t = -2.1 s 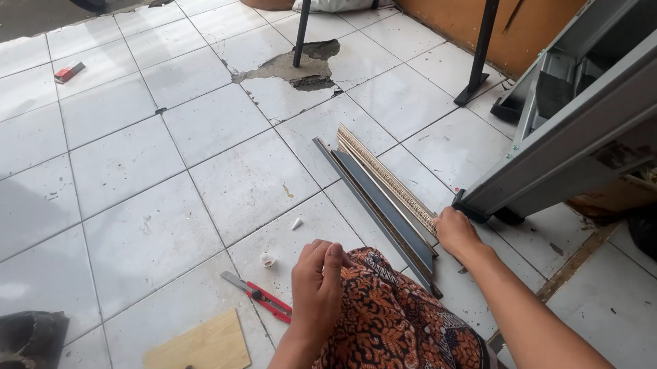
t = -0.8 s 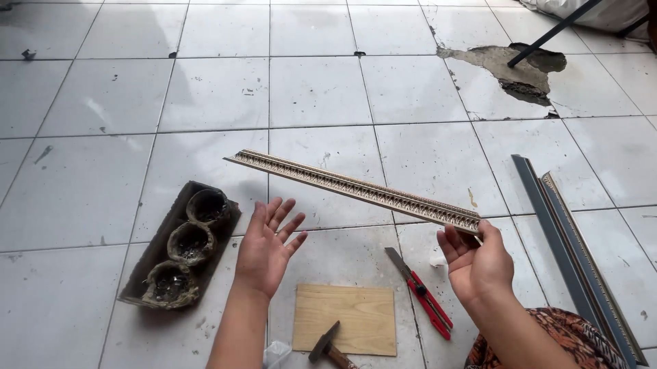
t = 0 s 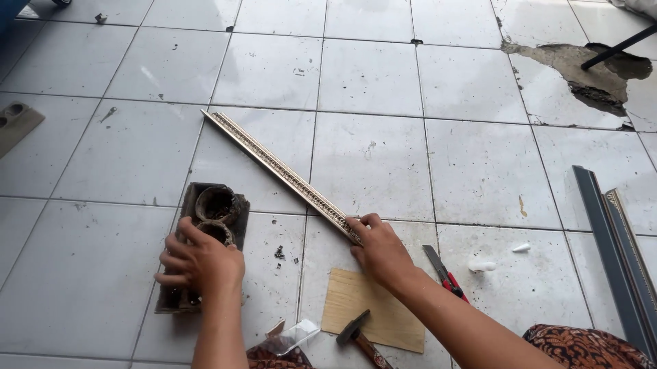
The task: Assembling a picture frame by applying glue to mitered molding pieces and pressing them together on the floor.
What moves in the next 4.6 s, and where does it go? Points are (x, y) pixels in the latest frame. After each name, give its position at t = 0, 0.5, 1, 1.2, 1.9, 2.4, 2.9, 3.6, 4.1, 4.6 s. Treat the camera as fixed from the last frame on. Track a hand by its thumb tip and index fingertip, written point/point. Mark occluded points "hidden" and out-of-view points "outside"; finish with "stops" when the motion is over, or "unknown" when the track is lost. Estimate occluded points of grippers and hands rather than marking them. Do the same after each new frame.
long ornate gold molding piece: (281, 174) (268, 186) stops
short ornate gold molding piece: (634, 256) (634, 256) (630, 264) (630, 265) (650, 261) outside (436, 175) (404, 163) stops
left hand: (228, 246)/(188, 220) (357, 269)/(353, 271) (542, 347)/(534, 343) outside (612, 338)/(597, 336) (461, 290)/(457, 288) (363, 247)/(364, 212) (357, 242)/(361, 219) stops
right hand: (356, 247)/(349, 218) (452, 256)/(446, 243) (653, 328)/(652, 321) (656, 329)/(656, 333) outside outside/(655, 283) (425, 209)/(441, 193) (387, 218)/(386, 210) (384, 221)/(381, 212) (383, 221)/(380, 213)

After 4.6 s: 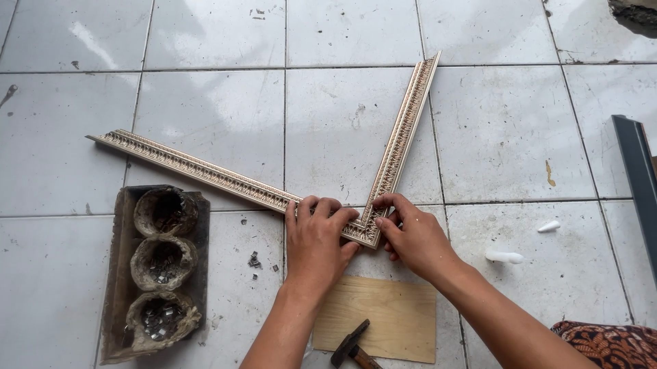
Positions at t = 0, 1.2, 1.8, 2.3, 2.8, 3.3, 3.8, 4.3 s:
small white glue bottle: (503, 257) (503, 257) (503, 257) (503, 257) (503, 257) (450, 262) (398, 266) (393, 264)
left hand: (351, 246)/(353, 217) (351, 245)/(356, 217) (351, 243)/(356, 213) (351, 239)/(376, 223) (338, 240)/(380, 225) (348, 239)/(378, 227) stops
right hand: (379, 221)/(376, 208) (375, 223)/(372, 208) (372, 223)/(371, 207) (374, 234)/(393, 226) (524, 205)/(526, 199) (495, 255)/(492, 239) (390, 280)/(399, 266) (389, 276)/(401, 268)

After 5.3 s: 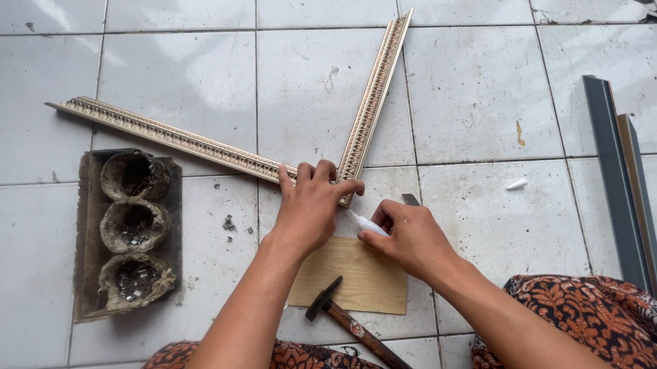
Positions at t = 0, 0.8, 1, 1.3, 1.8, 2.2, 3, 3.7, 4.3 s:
small white glue bottle: (371, 225) (370, 226) (370, 226) (370, 225) (466, 173) stops
right hand: (365, 235)/(378, 231) (365, 235)/(377, 231) (365, 235)/(377, 231) (366, 237)/(378, 231) (455, 175)/(473, 168) (427, 196)/(441, 185) (370, 244)/(375, 239) (380, 229)/(374, 231) (372, 244)/(364, 225)

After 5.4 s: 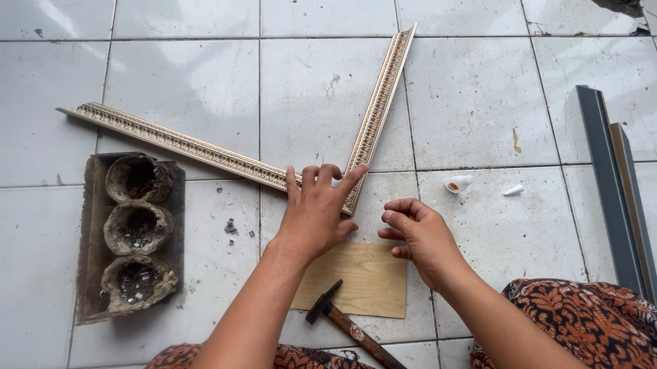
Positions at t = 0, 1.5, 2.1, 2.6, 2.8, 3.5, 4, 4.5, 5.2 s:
long ornate gold molding piece: (205, 152) (209, 158) (218, 156) (273, 75) (290, 65) (248, 63) (219, 71) (251, 70) (295, 72)
short ornate gold molding piece: (379, 115) (387, 115) (387, 123) (499, 165) (502, 217) (489, 272) (461, 280) (397, 279) (392, 282)
small white glue bottle: (458, 184) (458, 184) (458, 184) (458, 184) (458, 184) (458, 184) (458, 184) (421, 187) (382, 206)
left hand: (350, 225)/(361, 167) (369, 176)/(342, 172) (314, 186)/(292, 186) (320, 164)/(304, 134) (327, 170)/(307, 124) (357, 199)/(352, 160) (333, 194)/(322, 161) (337, 198)/(335, 176) (341, 203)/(349, 185)
right hand: (386, 214)/(385, 211) (380, 178)/(376, 175) (374, 182)/(377, 176) (368, 213)/(383, 194) (362, 210)/(388, 205) (361, 211)/(381, 199) (475, 192)/(486, 169) (414, 191)/(412, 185) (375, 211)/(375, 216)

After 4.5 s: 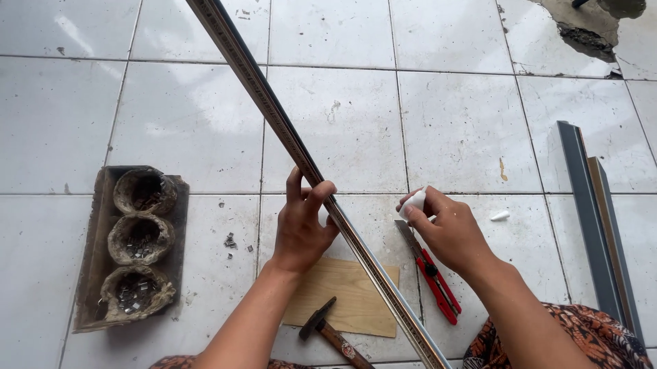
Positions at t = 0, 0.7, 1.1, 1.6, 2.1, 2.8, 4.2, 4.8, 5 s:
long ornate gold molding piece: (259, 90) (300, 93) (301, 94) (301, 94) (303, 94) (302, 95) (310, 98) (322, 98) (316, 99)
small white glue bottle: (414, 204) (375, 221) (375, 221) (375, 219) (377, 218) (415, 193) (396, 194) stops
small white glue cap: (500, 216) (500, 216) (500, 216) (500, 216) (500, 216) (500, 216) (355, 198) (354, 206) (363, 220)
left hand: (335, 212)/(333, 191) (338, 217)/(347, 200) (338, 218)/(347, 200) (339, 217)/(348, 201) (338, 220)/(347, 200) (339, 217)/(346, 198) (342, 221)/(351, 199) (341, 223)/(356, 200) (334, 219)/(348, 195)
right hand: (408, 208)/(406, 202) (370, 225)/(370, 230) (367, 224)/(371, 232) (367, 222)/(373, 239) (369, 222)/(371, 235) (409, 201)/(414, 186) (358, 202)/(362, 194) (352, 209)/(360, 202) (364, 221)/(371, 216)

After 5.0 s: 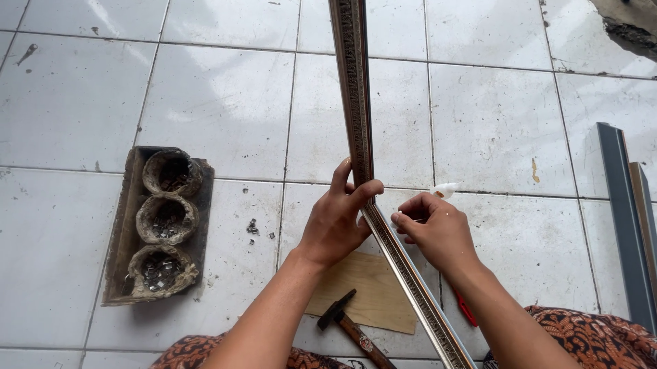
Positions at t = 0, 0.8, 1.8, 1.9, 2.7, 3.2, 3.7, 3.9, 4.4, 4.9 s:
long ornate gold molding piece: (356, 90) (348, 89) (358, 73) (360, 76) (379, 80) (403, 85) (407, 88) (403, 87) (400, 88) (328, 77)
short ornate gold molding piece: (419, 292) (414, 295) (387, 288) (388, 290) (389, 294) (389, 297) (390, 298) (390, 299) (390, 300) (415, 288)
small white glue cap: (396, 217) (388, 204) hidden hidden hidden hidden hidden hidden hidden hidden
red utility knife: (465, 307) (433, 252) (438, 231) (440, 218) (427, 218) (430, 226) (433, 228) (431, 223) (437, 237) (427, 250)
left hand: (364, 214)/(383, 191) (364, 212)/(379, 189) (356, 224)/(374, 191) (358, 224)/(376, 191) (364, 231)/(383, 201) (366, 235)/(392, 211) (371, 235)/(394, 211) (368, 235)/(393, 211) (367, 233)/(390, 212) (363, 224)/(366, 181)
right hand: (396, 218)/(402, 214) (427, 266)/(439, 239) (437, 252)/(433, 238) (443, 242)/(433, 233) (433, 227)/(427, 216) (433, 235)/(430, 224) (438, 234)/(431, 224) (436, 229)/(432, 220) (444, 241)/(432, 239) (406, 285)/(389, 214)

